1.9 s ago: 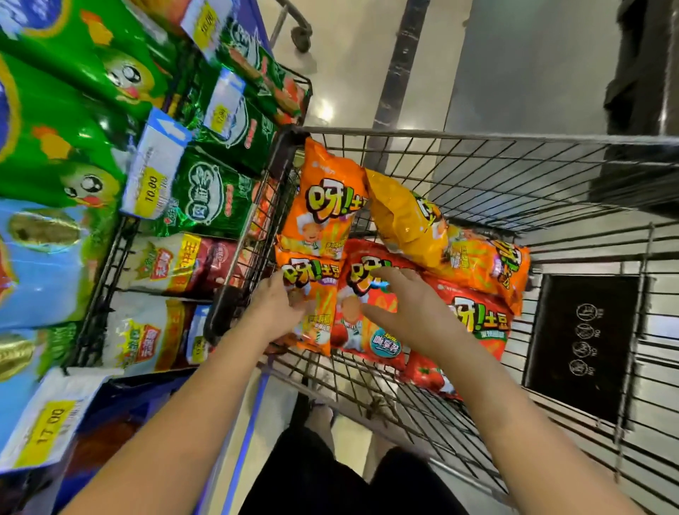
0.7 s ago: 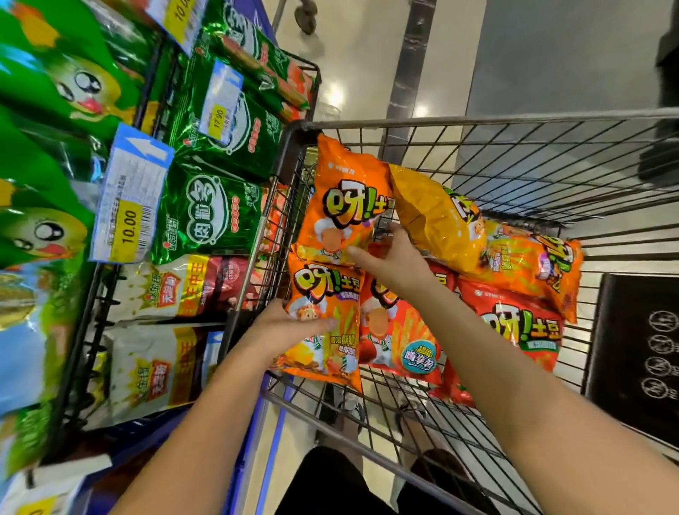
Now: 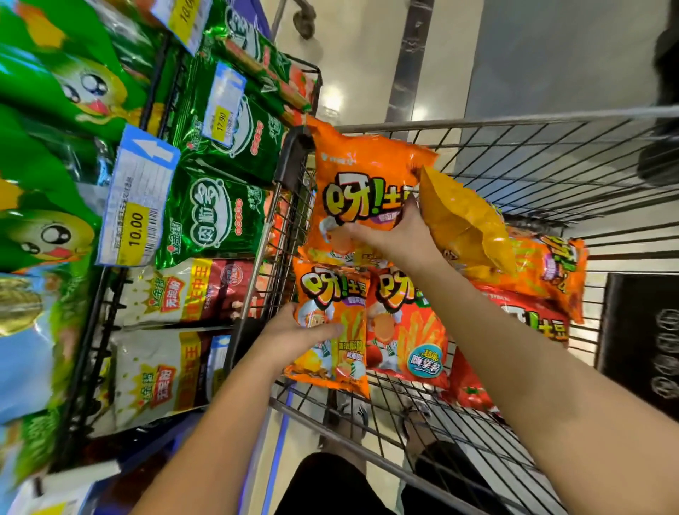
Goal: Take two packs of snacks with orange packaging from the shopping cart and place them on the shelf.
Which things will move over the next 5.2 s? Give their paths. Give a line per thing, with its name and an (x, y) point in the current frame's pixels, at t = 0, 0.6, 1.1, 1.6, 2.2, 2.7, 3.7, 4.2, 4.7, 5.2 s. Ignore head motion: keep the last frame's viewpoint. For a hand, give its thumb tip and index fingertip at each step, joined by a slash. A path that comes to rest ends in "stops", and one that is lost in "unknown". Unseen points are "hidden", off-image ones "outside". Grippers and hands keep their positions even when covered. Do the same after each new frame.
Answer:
orange potato snack bag: (331, 324) (339, 324) (378, 280) (436, 273) (372, 430) outside hidden hidden hidden hidden
orange potato snack bag: (366, 199) (463, 216) (630, 267) hidden hidden outside hidden hidden hidden hidden
left hand: (343, 319)/(301, 297) (353, 342)/(318, 305) (391, 314)/(325, 246) (443, 305)/(388, 213) (388, 471)/(311, 292) unknown
right hand: (350, 229)/(383, 191) (452, 246)/(489, 198) (608, 291)/(596, 226) unknown

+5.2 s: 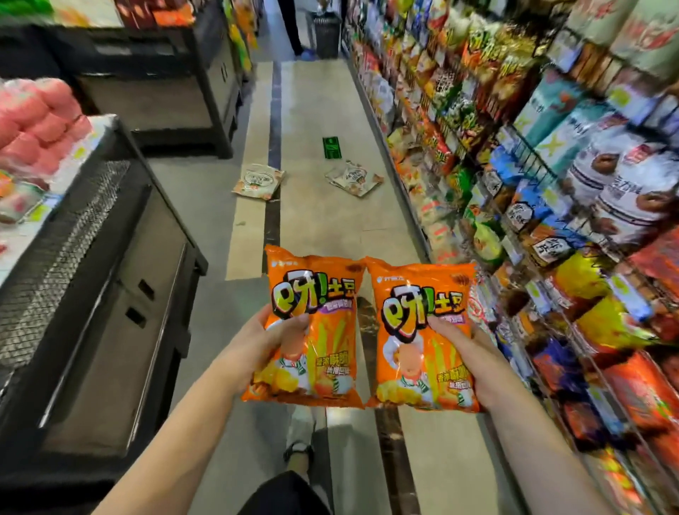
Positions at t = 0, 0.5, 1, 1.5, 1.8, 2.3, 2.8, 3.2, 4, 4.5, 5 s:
orange potato snack bag: (311, 327) (291, 180) (315, 112) (351, 58) (370, 40) (411, 8) outside outside outside outside outside
orange potato snack bag: (423, 334) (378, 201) (379, 134) (407, 86) (422, 70) (457, 48) (499, 20) outside outside outside outside
left hand: (308, 317)/(303, 302) (289, 164)/(290, 170) (313, 101)/(314, 105) (351, 52)/(352, 52) (370, 28)/(373, 43) outside/(419, 6) outside outside outside outside outside
right hand: (430, 321)/(435, 310) (378, 174)/(387, 178) (378, 104)/(387, 117) (406, 59)/(415, 68) (415, 35)/(431, 52) (448, 6)/(467, 21) outside outside outside outside outside

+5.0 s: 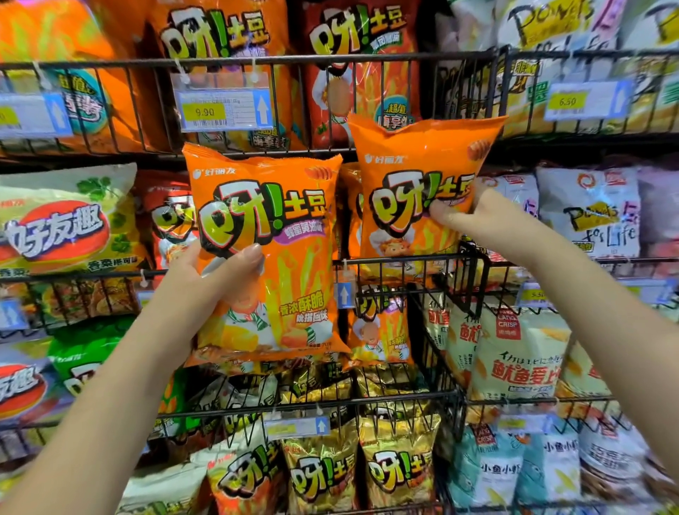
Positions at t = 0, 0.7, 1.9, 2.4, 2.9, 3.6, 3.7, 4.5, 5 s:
orange potato snack bag: (267, 255) (283, 267) (294, 135) (285, 195) (296, 221) (292, 230) (291, 229) (282, 236) hidden
orange potato snack bag: (417, 200) (414, 222) (412, 219) (412, 219) (412, 219) (412, 219) (412, 219) (412, 219) hidden
left hand: (261, 247)/(252, 247) (272, 257)/(264, 249) (266, 131)/(254, 119) (270, 215)/(248, 171) (278, 230)/(252, 193) (279, 229)/(248, 221) (278, 227)/(247, 222) (358, 371)/(339, 314) outside
right hand: (429, 205)/(428, 181) (425, 224)/(421, 211) (308, 158)/(356, 99) (303, 210)/(332, 162) (307, 237)/(350, 213) (306, 226)/(350, 220) (304, 226)/(351, 219) (412, 386)/(422, 322) outside

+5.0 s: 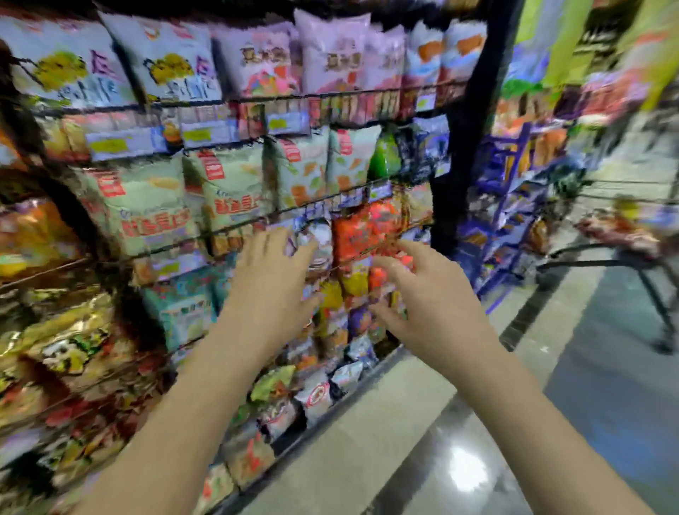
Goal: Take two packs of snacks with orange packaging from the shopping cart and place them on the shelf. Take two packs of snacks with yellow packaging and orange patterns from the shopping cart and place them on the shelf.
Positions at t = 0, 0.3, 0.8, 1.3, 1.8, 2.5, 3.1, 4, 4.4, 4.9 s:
left hand: (324, 288)/(314, 233) (484, 303)/(480, 258) (591, 254)/(592, 224) (602, 219)/(608, 200) (649, 201)/(651, 188) (651, 184)/(652, 175) (656, 175)/(657, 171) (657, 179)/(654, 177) (650, 189)/(644, 189) (655, 207)/(624, 208)
right hand: (375, 310)/(383, 267) (541, 327)/(557, 288) (621, 272)/(641, 248) (630, 232)/(648, 217) (667, 214)/outside (673, 192)/outside (675, 181)/outside (676, 182)/outside (670, 193)/(674, 194) (662, 214)/(664, 218)

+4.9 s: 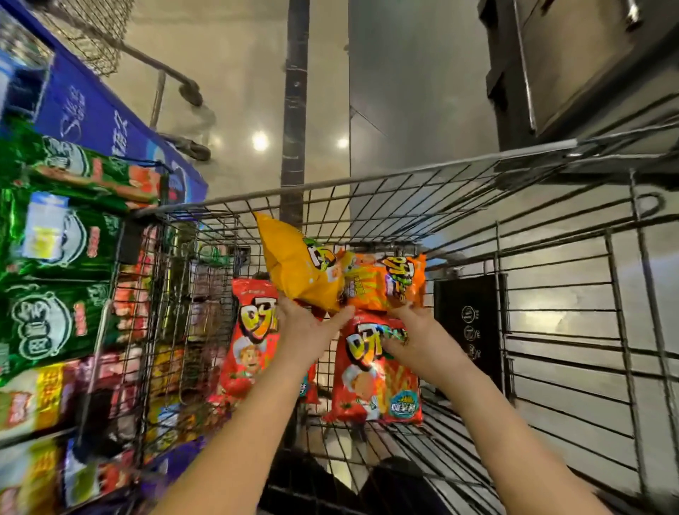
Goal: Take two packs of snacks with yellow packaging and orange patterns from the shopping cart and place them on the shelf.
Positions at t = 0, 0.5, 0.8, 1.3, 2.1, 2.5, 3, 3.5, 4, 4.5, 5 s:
yellow potato snack bag: (301, 265) (296, 261) (293, 265) (279, 282) (262, 324) (255, 323) (209, 337) (205, 384) outside outside hidden
orange potato snack bag: (383, 281) (383, 281) (383, 281) (383, 281) (378, 283) (385, 286) (392, 335) (389, 405) (443, 510) outside hidden
left hand: (356, 305)/(286, 290) (317, 254)/(281, 277) (304, 268)/(283, 273) (280, 292)/(267, 280) (253, 313)/(262, 307) (229, 289)/(236, 284) (180, 295)/(211, 282) (125, 313)/(186, 283) outside unknown
right hand: (380, 338)/(389, 309) (372, 343)/(379, 318) (369, 338)/(377, 319) (375, 301)/(387, 307) (379, 260)/(365, 271) (376, 271)/(378, 283) (381, 342)/(392, 312) (379, 471)/(380, 343) outside/(408, 418) outside unknown

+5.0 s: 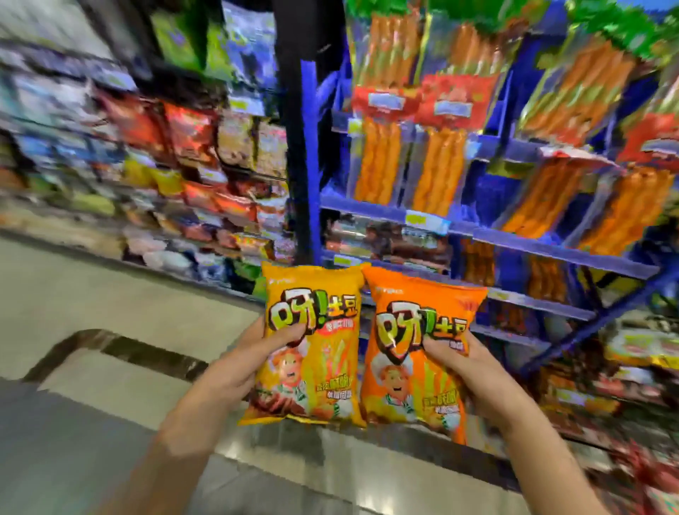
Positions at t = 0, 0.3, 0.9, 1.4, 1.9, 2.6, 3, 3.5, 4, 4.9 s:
yellow potato snack bag: (309, 345) (92, 368) outside outside outside outside outside outside outside outside
orange potato snack bag: (418, 350) (218, 322) outside outside outside outside outside outside outside outside
left hand: (312, 332)/(306, 311) (75, 355)/(97, 342) outside outside outside outside outside outside outside outside
right hand: (421, 342)/(420, 325) (215, 312)/(226, 298) outside outside outside outside outside outside outside outside

